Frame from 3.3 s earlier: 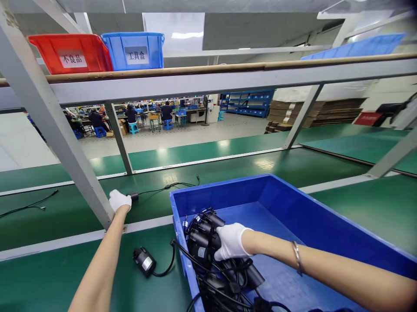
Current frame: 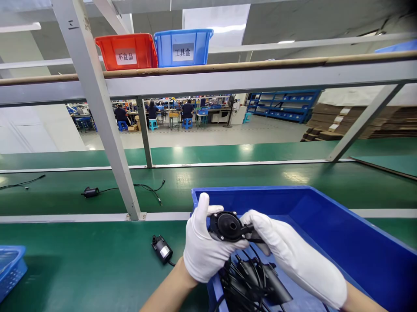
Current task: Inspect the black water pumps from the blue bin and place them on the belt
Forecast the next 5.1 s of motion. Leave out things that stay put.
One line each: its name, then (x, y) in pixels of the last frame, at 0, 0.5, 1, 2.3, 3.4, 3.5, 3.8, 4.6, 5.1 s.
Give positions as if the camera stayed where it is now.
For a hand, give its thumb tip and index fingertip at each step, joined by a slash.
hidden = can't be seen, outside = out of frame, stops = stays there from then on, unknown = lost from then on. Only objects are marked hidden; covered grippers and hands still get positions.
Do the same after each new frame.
black water pump with cable: (227, 226) (225, 225) (221, 229) (111, 89) (188, 163) (186, 167) (164, 184) (148, 190) (148, 190)
black pump cable with white tag: hidden hidden hidden hidden (203, 221) (203, 221) (203, 221) (213, 229) (229, 193)
left hand: (245, 240)/(203, 195) (244, 242)/(204, 195) (241, 240)/(207, 195) (107, 84)/(113, 95) (173, 163)/(175, 165) (173, 167)/(175, 169) (161, 176)/(156, 176) (235, 229)/(226, 224) (244, 199)/(239, 210)
right hand: (250, 215)/(250, 239) (249, 217)/(246, 238) (236, 221)/(243, 236) (280, 152)/(284, 167) (248, 138)/(251, 134) (242, 146)/(246, 141) (242, 224)/(247, 219) (227, 216)/(229, 213) (270, 186)/(262, 190)

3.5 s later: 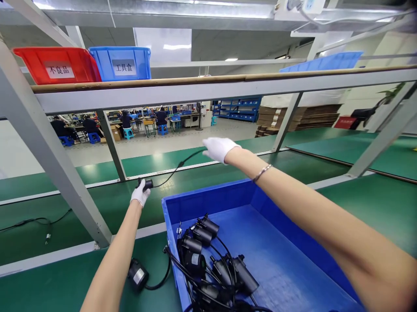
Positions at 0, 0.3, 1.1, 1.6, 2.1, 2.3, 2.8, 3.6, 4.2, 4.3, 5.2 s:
black water pump with cable: (147, 184) (134, 202) (100, 220) stops
black pump cable with white tag: (179, 234) (179, 234) (189, 240) (192, 202) (202, 222) (203, 222) (195, 231) (202, 232) (203, 240) stops
left hand: (144, 181)/(146, 183) (132, 193)/(128, 193) (207, 235)/(198, 233) (200, 209)/(199, 219) (208, 246)/(209, 261) (214, 250)/(210, 261) (190, 268)/(196, 291) (203, 251)/(206, 262) (204, 259)/(210, 271) (204, 260)/(211, 273) (211, 265)/(213, 274)
right hand: (201, 154)/(205, 149) (213, 228)/(217, 222) (200, 223)/(201, 219) (220, 192)/(217, 194) (202, 220)/(205, 216) (190, 244)/(200, 236) (211, 210)/(202, 209) (198, 232)/(207, 243) (194, 241)/(208, 249) (196, 239)/(210, 249) (206, 237)/(206, 198)

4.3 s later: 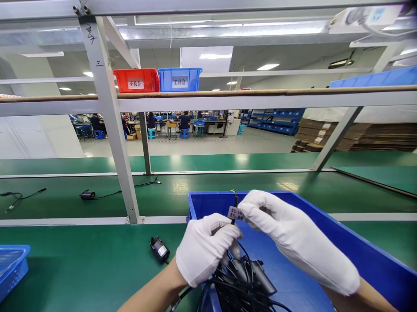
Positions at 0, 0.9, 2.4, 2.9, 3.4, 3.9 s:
black pump cable with white tag: (233, 218) (234, 218) (246, 229) (247, 232) (258, 256) (180, 208)
left hand: (236, 226)/(241, 238) (244, 227)/(242, 239) (244, 234)/(242, 249) (245, 234)/(243, 251) (247, 261)/(235, 270) (189, 203)/(190, 212)
right hand: (237, 203)/(243, 218) (245, 203)/(242, 185) (240, 221)/(248, 228) (240, 218)/(248, 227) (245, 261)/(241, 252) (228, 210)/(228, 209)

